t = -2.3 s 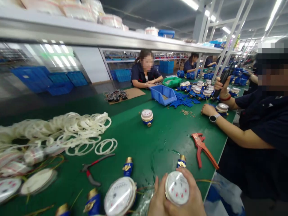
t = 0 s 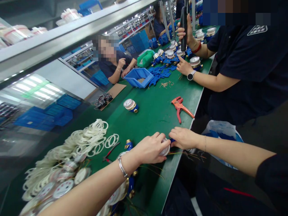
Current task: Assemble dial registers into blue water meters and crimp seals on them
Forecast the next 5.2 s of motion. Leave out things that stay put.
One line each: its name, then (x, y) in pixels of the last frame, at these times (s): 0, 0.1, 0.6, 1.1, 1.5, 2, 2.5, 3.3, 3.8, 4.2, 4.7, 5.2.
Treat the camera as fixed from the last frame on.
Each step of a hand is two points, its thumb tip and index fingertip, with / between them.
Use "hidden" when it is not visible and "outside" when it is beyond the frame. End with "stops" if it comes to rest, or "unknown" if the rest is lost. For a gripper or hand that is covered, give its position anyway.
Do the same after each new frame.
blue water meter with white dial: (165, 147) (165, 147) (165, 147) (160, 146) (162, 144) (162, 146) (161, 145) (161, 149) (160, 150) (164, 153) (163, 116) (158, 106)
blue water meter with white dial: (126, 154) (126, 154) (126, 154) (126, 154) (126, 154) (126, 154) (126, 154) (126, 154) (126, 154) (126, 154) (126, 154) (125, 169)
left hand: (165, 159)/(168, 145) (165, 159)/(168, 145) (166, 160)/(169, 144) (166, 158)/(155, 134) (168, 158)/(160, 134) (169, 152)/(159, 138) unknown
right hand: (171, 145)/(172, 140) (171, 145)/(173, 140) (171, 145)/(174, 141) (171, 147)/(173, 143) (172, 150)/(166, 137) (174, 149)/(166, 136) (174, 150)/(172, 142) (173, 151)/(171, 142) (172, 136)/(170, 131) (177, 156)/(177, 142) (159, 127)/(162, 112) (122, 187)/(112, 165)

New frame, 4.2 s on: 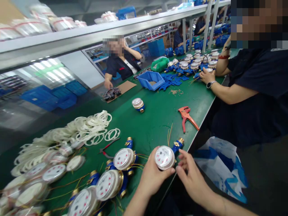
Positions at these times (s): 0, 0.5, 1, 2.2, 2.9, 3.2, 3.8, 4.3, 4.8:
blue water meter with white dial: (165, 157) (169, 121) (167, 110) stops
blue water meter with white dial: (124, 159) (124, 159) (123, 164) (158, 144) (159, 144) (159, 145) (159, 146) stops
orange-red wire stripper pliers: (186, 116) (186, 116) (186, 116) (186, 116) (193, 116) (187, 123) (185, 116) (176, 117) (166, 147)
left hand: (175, 169)/(162, 147) (142, 175)/(140, 162) (124, 183)/(103, 179) (165, 149)/(151, 137) (165, 153)/(154, 137) (166, 151)/(153, 137) (165, 152)/(154, 139) (165, 153)/(153, 140) (167, 158)/(154, 142)
right hand: (180, 162)/(181, 148) (164, 129)/(170, 116) (119, 180)/(113, 156) (191, 125)/(192, 121) (198, 129)/(195, 122) (191, 144)/(190, 126) (172, 129)/(175, 124) (164, 130)/(167, 125) (155, 161)/(155, 152)

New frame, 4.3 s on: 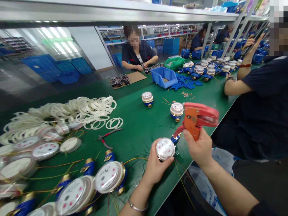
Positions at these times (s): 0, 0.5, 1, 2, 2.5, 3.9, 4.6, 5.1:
blue water meter with white dial: (165, 149) (165, 149) (165, 148) (164, 147) (166, 146) (166, 158) (165, 157) (164, 154)
orange-red wire stripper pliers: (194, 121) (185, 152) (169, 155) (192, 116) (188, 122) stops
left hand: (173, 155)/(162, 138) (175, 161)/(162, 141) unknown
right hand: (181, 131)/(183, 127) (172, 165)/(172, 154) (164, 168)/(161, 160) (189, 124)/(189, 126) (176, 150)/(168, 135) (177, 161)/(177, 149) (177, 161)/(180, 149) (178, 159)/(183, 155)

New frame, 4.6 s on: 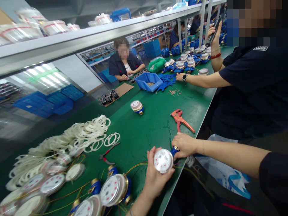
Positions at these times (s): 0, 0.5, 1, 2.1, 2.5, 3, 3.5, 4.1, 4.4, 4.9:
blue water meter with white dial: (163, 161) (162, 158) (161, 158) (161, 159) (161, 158) (160, 156) (160, 128) (159, 108) stops
blue water meter with white dial: (113, 190) (113, 190) (113, 190) (113, 190) (113, 190) (113, 190) (113, 190) (119, 193) (148, 179) (155, 158)
orange-red wire stripper pliers: (180, 120) (180, 120) (180, 120) (180, 120) (180, 120) (180, 120) (180, 120) (180, 120) (183, 125) (185, 133)
right hand: (174, 161)/(176, 149) (174, 159)/(179, 153) (173, 164)/(177, 152) (172, 158)/(176, 151) (172, 159)/(177, 152) (165, 142)/(160, 136) (158, 133)/(155, 127) (182, 127)/(184, 120) (188, 129)/(185, 121) (190, 137)/(187, 134)

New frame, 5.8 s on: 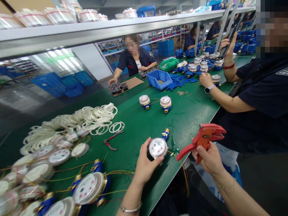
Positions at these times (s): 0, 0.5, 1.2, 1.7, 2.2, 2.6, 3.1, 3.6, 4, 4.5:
orange-red wire stripper pliers: (204, 139) (185, 128) (173, 118) (172, 159) (168, 167) (164, 119) (156, 118) (141, 128) stops
left hand: (162, 156)/(151, 139) (163, 155)/(153, 141) (162, 158)/(154, 142) (164, 162)/(153, 145) (165, 164)/(155, 147) (164, 163)/(153, 144) (162, 161)/(152, 142) (162, 160)/(153, 139) (167, 163)/(158, 136) unknown
right hand: (197, 146)/(195, 143) (172, 134)/(175, 126) (161, 129)/(164, 128) (150, 168)/(149, 162) (148, 175)/(147, 168) (151, 133)/(157, 131) (149, 125)/(155, 125) (143, 124)/(144, 126) (170, 147)/(164, 139) (167, 147)/(164, 142)

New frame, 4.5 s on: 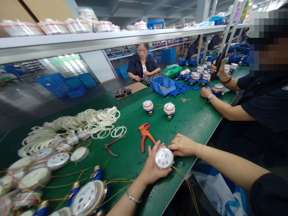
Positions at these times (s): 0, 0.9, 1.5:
right hand: (172, 155)/(169, 149) (178, 161)/(179, 156) (178, 166)/(180, 161)

